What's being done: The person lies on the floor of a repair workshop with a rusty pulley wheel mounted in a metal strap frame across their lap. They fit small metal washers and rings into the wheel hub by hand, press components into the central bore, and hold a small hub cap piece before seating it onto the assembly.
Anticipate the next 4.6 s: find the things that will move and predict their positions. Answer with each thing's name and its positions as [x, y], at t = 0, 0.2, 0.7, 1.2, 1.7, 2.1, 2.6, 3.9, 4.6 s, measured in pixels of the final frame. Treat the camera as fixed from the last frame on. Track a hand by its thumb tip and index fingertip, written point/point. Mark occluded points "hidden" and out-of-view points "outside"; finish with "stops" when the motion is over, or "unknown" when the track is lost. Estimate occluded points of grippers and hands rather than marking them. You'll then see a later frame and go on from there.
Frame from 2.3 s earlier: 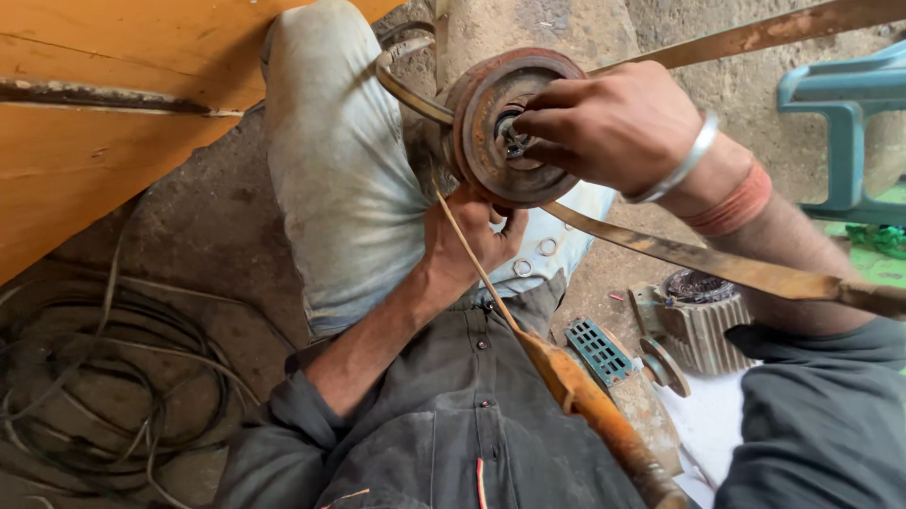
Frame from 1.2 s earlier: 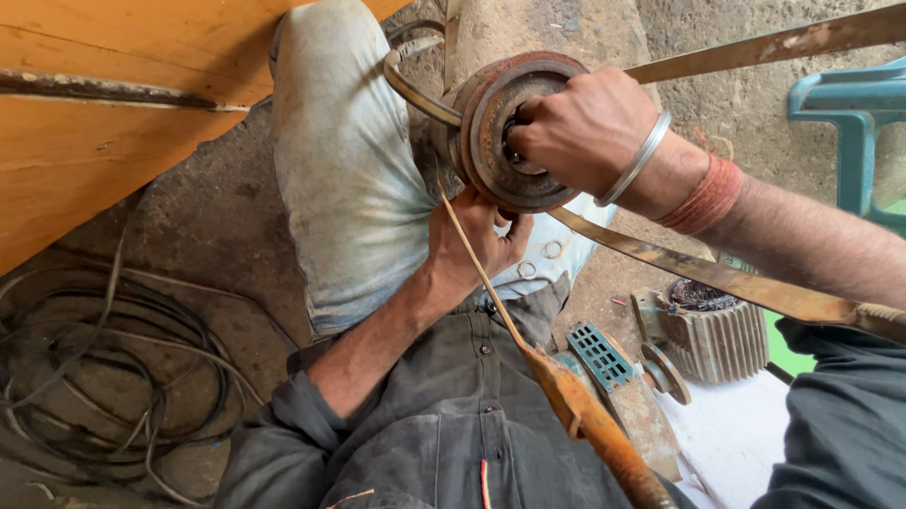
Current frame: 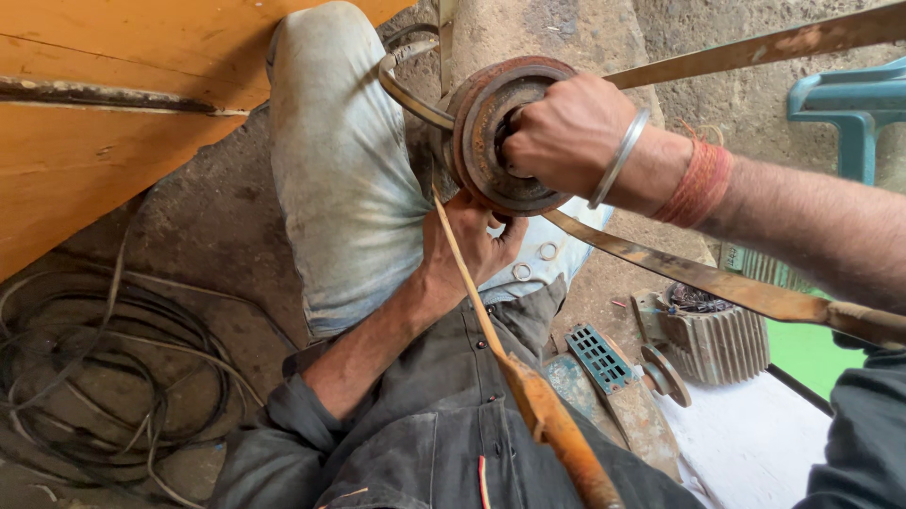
left hand: [525, 211]/[502, 215] [527, 207]/[504, 211] [550, 186]/[522, 188] [529, 202]/[505, 209] [530, 202]/[503, 210] [546, 176]/[521, 182] [541, 158]/[523, 156] [517, 179]/[500, 172] [523, 153]/[513, 136]
right hand: [517, 132]/[553, 143] [514, 138]/[549, 141] [532, 136]/[548, 136] [521, 137]/[547, 141] [521, 139]/[548, 143] [526, 140]/[559, 145] [528, 145]/[537, 144] [508, 134]/[543, 136] [528, 170]/[512, 158]

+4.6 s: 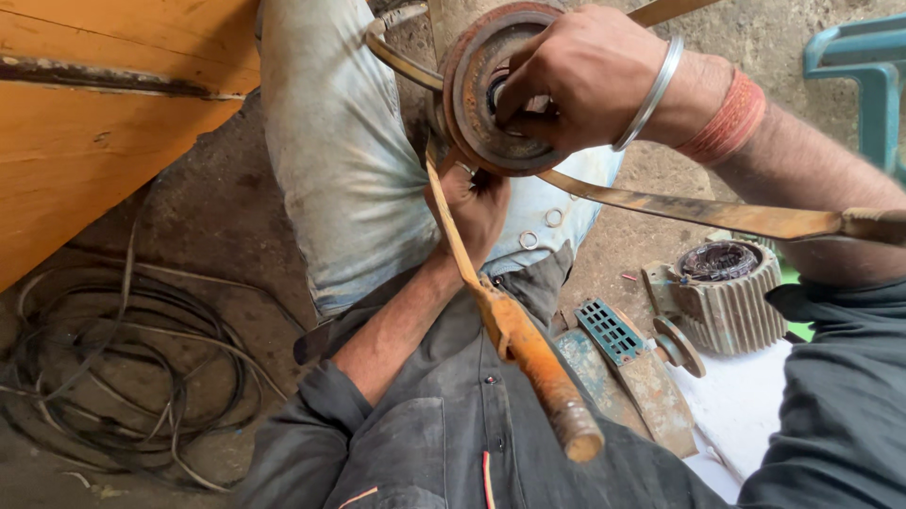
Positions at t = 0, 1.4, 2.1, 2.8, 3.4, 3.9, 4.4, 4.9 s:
left hand: [521, 106]/[509, 89] [559, 142]/[527, 115] [563, 147]/[528, 151] [557, 156]/[517, 169] [552, 163]/[511, 185] [559, 144]/[530, 138] [557, 145]/[524, 152] [541, 168]/[511, 176]
right hand: [529, 130]/[511, 119] [545, 129]/[534, 95] [527, 107]/[516, 101] [632, 133]/[628, 113] [572, 207]/[558, 169] [547, 120]/[532, 77] [541, 93]/[557, 90] [536, 98]/[551, 97]

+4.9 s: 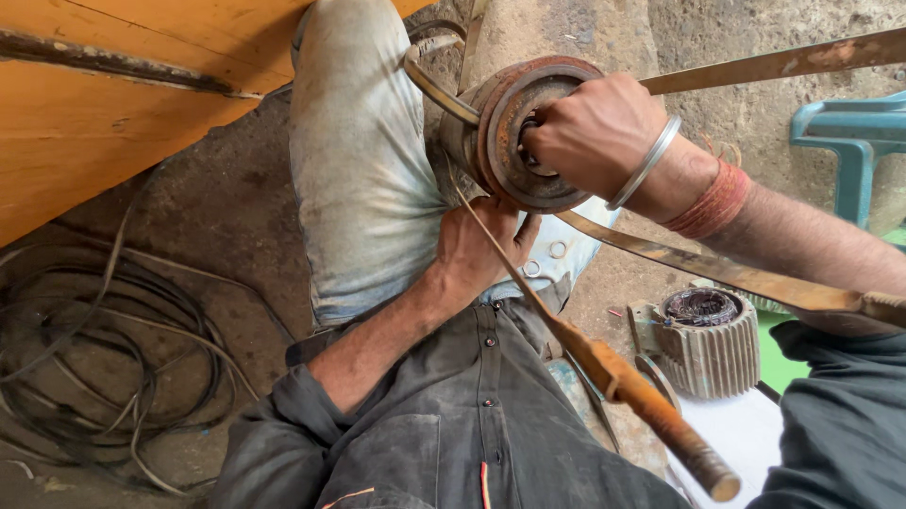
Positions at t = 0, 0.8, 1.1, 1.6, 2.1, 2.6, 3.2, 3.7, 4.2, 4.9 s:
left hand: [548, 207]/[518, 210] [545, 207]/[519, 210] [545, 206]/[516, 213] [549, 204]/[518, 210] [561, 196]/[532, 185] [567, 194]/[540, 175] [573, 190]/[540, 184] [542, 166]/[530, 171] [557, 140]/[552, 131] [539, 153]/[531, 157]
right hand: [552, 143]/[565, 144] [548, 149]/[554, 149] [551, 142]/[558, 144] [547, 139]/[576, 145] [544, 133]/[563, 135] [549, 129]/[559, 131] [548, 133]/[565, 132] [559, 158]/[536, 135] [555, 159]/[535, 130] [549, 159]/[527, 135]

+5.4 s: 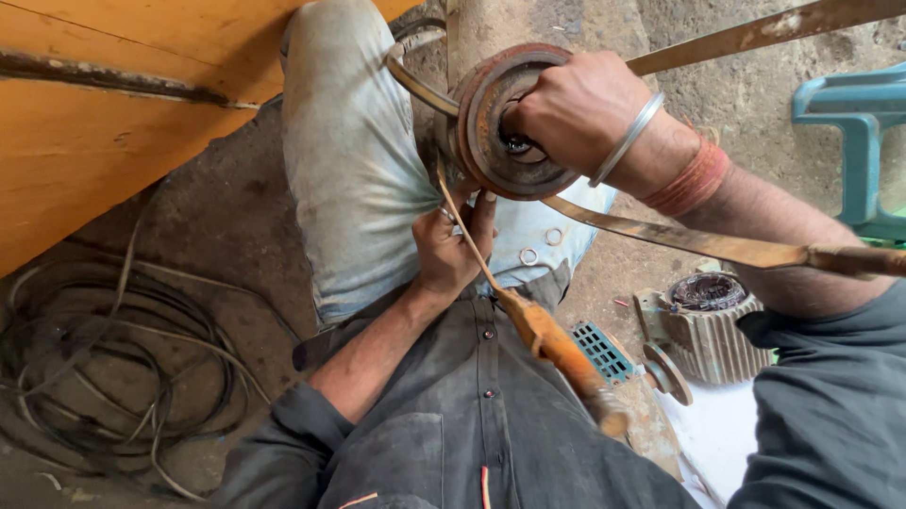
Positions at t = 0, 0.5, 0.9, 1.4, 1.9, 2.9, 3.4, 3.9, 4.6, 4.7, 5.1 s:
small silver metal washer: [528, 256] [528, 256] [528, 256] [528, 256] [527, 262] [532, 277] [523, 283] [513, 275] [501, 264] [499, 264] [486, 264]
small silver metal washer: [553, 236] [553, 236] [553, 236] [553, 244] [553, 240] [554, 267] hidden hidden [506, 265] [503, 264] [490, 265]
left hand: [511, 151]/[498, 123] [511, 173]/[497, 140] [517, 161]/[503, 134] [474, 246]/[483, 252] [540, 273]/[541, 250] [498, 283]/[541, 274] [499, 291]/[534, 283] [492, 287]/[528, 277] [474, 247]/[494, 218] [475, 244]/[493, 217] [480, 243]/[478, 230]
right hand: [537, 124]/[542, 127] [522, 126]/[550, 127] [525, 139]/[522, 129] [551, 250]/[554, 217] [548, 250]/[547, 228] [552, 285]/[551, 260] [525, 307]/[520, 272] [508, 311]/[495, 279] [500, 282]/[505, 247] [497, 281]/[503, 246] [487, 284]/[491, 246]

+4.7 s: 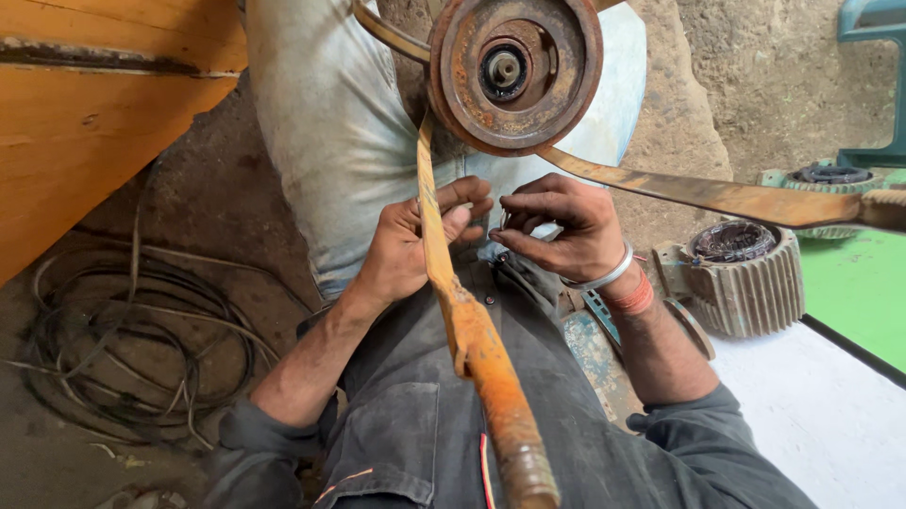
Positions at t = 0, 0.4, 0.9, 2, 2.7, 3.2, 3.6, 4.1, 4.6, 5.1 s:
small silver metal washer: [503, 221] [488, 221] [490, 212] [491, 234] [492, 239] [488, 247] [490, 242] [499, 239] [504, 243] [502, 251]
small silver metal washer: [505, 221] [490, 221] [493, 212] [494, 234] [495, 240] [494, 242] [493, 244] [505, 241] [513, 243] [510, 251]
left hand: [474, 200]/[493, 170] [480, 200]/[477, 185] [480, 193]/[485, 171] [488, 208]/[484, 182] [473, 237]/[482, 191] [469, 236]/[480, 193] [468, 233]/[479, 190] [478, 232]/[482, 192] [494, 233]/[490, 181] [494, 231]/[498, 186]
right hand: [502, 238]/[506, 201] [490, 242]/[492, 201] [491, 227]/[499, 190] [496, 257]/[490, 217] [500, 262]/[490, 224] [504, 267]/[487, 224] [493, 268]/[487, 222] [498, 261]/[502, 223] [506, 266]/[518, 228] [514, 266]/[512, 235]

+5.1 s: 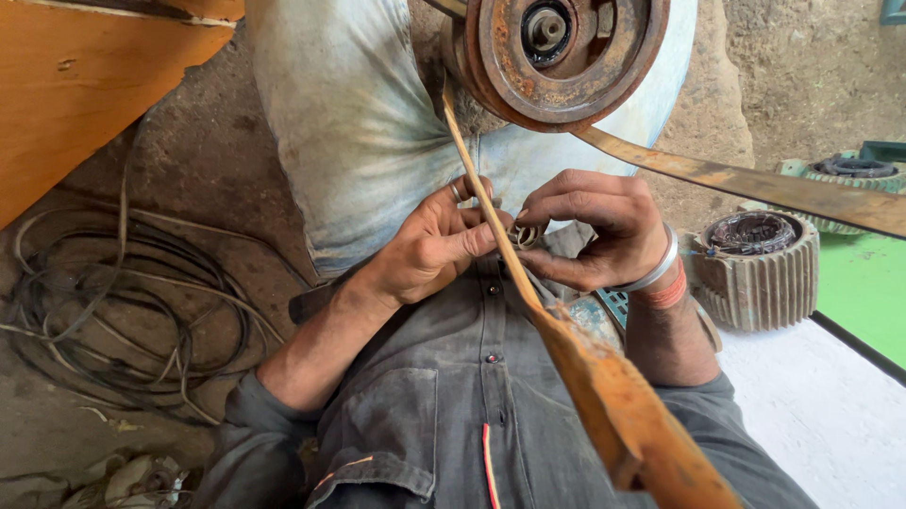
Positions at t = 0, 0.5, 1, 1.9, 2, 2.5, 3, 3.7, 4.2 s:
rusty pulley wheel with metal strap frame: [566, 28] [566, 28] [566, 28] [566, 28] [566, 28] [566, 28] [566, 28] [566, 28] [561, 7]
small silver metal washer: [517, 235] [512, 232] [507, 222] [505, 218] [506, 218] [513, 192] [522, 199] hidden hidden
small silver metal washer: [524, 235] [519, 231] [511, 223] [508, 220] [509, 219] [518, 201] [519, 211] [760, 139] [600, 9]
left hand: [510, 213]/[516, 164] [510, 214]/[512, 175] [488, 210]/[491, 170] [488, 212]/[487, 175] [488, 216]/[488, 171] [506, 202]/[479, 149] [495, 221]/[486, 206] [534, 173]/[525, 145] [584, 123]/[535, 136]
right hand: [527, 251]/[529, 218] [517, 250]/[522, 215] [507, 240]/[506, 201] [513, 237]/[504, 197] [512, 236]/[503, 195] [520, 222]/[525, 193] [526, 224]/[530, 205] [760, 142]/[754, 143] [599, 35]/[607, 9]

